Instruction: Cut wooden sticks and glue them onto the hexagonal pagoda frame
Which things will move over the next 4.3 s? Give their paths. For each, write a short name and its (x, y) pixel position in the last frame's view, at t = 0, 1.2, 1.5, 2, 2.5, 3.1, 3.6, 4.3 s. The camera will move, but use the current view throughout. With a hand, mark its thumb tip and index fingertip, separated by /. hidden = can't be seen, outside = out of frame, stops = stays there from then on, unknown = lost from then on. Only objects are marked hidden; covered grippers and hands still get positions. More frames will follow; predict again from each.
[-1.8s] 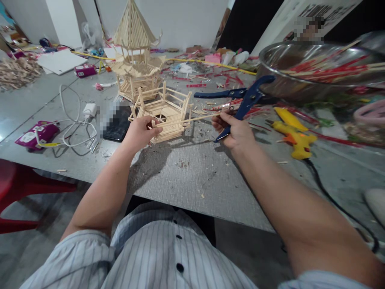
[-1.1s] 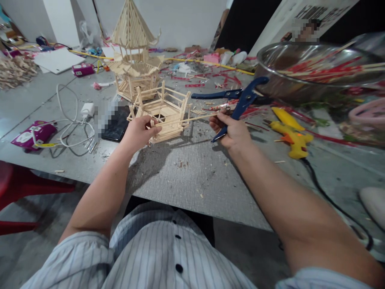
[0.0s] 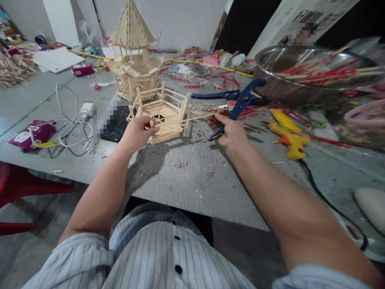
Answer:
left hand: (156, 130)/(157, 129) (190, 156)/(188, 158) (188, 156)/(186, 157) (189, 150)/(188, 152) (183, 132)/(184, 132) (173, 122)/(173, 121) stops

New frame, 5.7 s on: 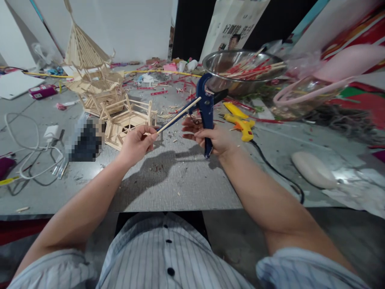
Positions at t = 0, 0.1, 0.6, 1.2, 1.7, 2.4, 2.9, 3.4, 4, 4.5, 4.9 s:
blue pipe cutter: (206, 107) (206, 108) (204, 113) (180, 132) (176, 136) (174, 138) stops
long wooden stick: (176, 117) (177, 121) (191, 131) (171, 107) (180, 115) (182, 117) (182, 117) (181, 116) (178, 113) (179, 112) (184, 114)
left hand: (157, 135)/(154, 138) (158, 138)/(156, 140) (171, 146)/(167, 148) (158, 130)/(151, 135) (165, 137)/(156, 142) (168, 138)/(156, 143) (168, 139)/(156, 143) (167, 140)/(156, 142) (166, 138)/(158, 143) (163, 135)/(154, 147) (164, 139)/(156, 149)
right hand: (194, 136)/(189, 120) (193, 136)/(188, 121) (192, 138)/(184, 129) (186, 143)/(179, 124) (182, 147)/(174, 130) (181, 149)/(172, 134) (181, 149)/(171, 135) (180, 149)/(172, 137) (177, 150)/(174, 141) (177, 148)/(173, 136) (177, 149)/(171, 135)

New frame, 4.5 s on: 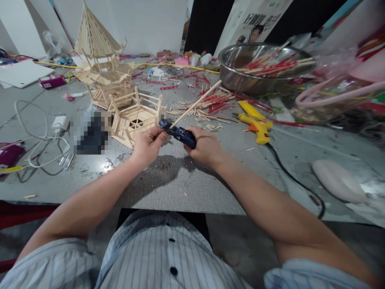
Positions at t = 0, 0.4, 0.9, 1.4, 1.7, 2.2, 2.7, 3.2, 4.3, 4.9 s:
long wooden stick: (192, 107) (198, 109) (200, 111) (199, 110) (198, 109) (206, 115) (202, 115) (202, 115) (202, 118) (203, 119)
left hand: (174, 131)/(162, 143) (175, 135)/(164, 145) (177, 137)/(165, 146) (177, 135)/(166, 144) (177, 134)/(167, 144) (179, 141)/(167, 149) (179, 141)/(165, 148) (178, 140)/(167, 150) stops

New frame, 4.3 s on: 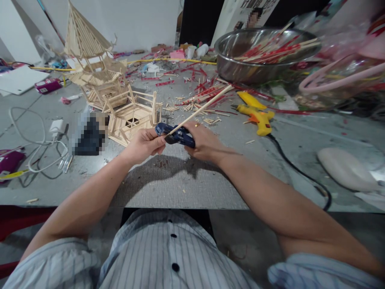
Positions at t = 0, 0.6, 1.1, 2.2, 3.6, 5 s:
blue pipe cutter: (177, 135) (178, 135) (178, 134) (179, 136) (190, 125) (192, 127)
long wooden stick: (196, 113) (196, 114) (194, 111) (196, 112) (176, 134) (179, 145)
right hand: (186, 145)/(175, 127) (186, 145)/(175, 127) (184, 144)/(176, 131) (188, 145)/(172, 125) (177, 139)/(175, 130) (175, 145)/(184, 147)

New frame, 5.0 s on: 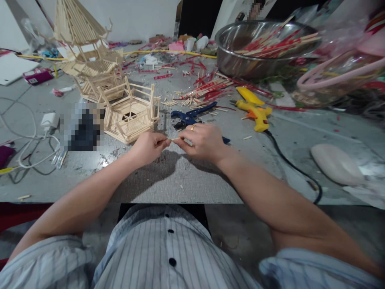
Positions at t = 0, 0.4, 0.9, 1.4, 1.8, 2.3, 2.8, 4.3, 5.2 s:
long wooden stick: (177, 140) (181, 149) (194, 119) (211, 115) (213, 126) stops
short cut wooden stick piece: hidden hidden (171, 135) (169, 131) (170, 137) (142, 118) (135, 121) stops
left hand: (168, 142)/(161, 152) (174, 151)/(167, 159) (175, 138)/(175, 143) (166, 136)/(169, 131) (169, 142)/(171, 136) (130, 132)/(119, 110) (130, 129)/(127, 127) (128, 129)/(125, 124) (130, 125)/(124, 128)
right hand: (173, 140)/(182, 142) (176, 149)/(183, 151) (189, 118)/(192, 125) (198, 113)/(197, 112) (173, 139)/(172, 140) (154, 115)/(155, 114) (146, 118)/(146, 116) (146, 116)/(144, 117) (148, 118)/(141, 113)

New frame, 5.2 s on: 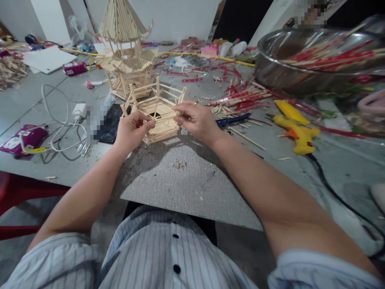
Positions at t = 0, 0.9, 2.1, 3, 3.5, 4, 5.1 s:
blue pipe cutter: (220, 129) (220, 129) hidden (236, 97) (243, 100) (217, 115) (204, 128)
short cut wooden stick piece: (164, 118) (159, 119) (188, 133) (186, 140) (190, 143) (188, 127) (188, 126)
left hand: (156, 123)/(149, 125) (156, 109)/(149, 115) (195, 138)/(193, 121) (195, 141)/(181, 148) (200, 148)/(193, 149) (191, 128)/(188, 133) (187, 130)/(192, 130)
right hand: (175, 118)/(169, 112) (168, 128)/(169, 130) unknown

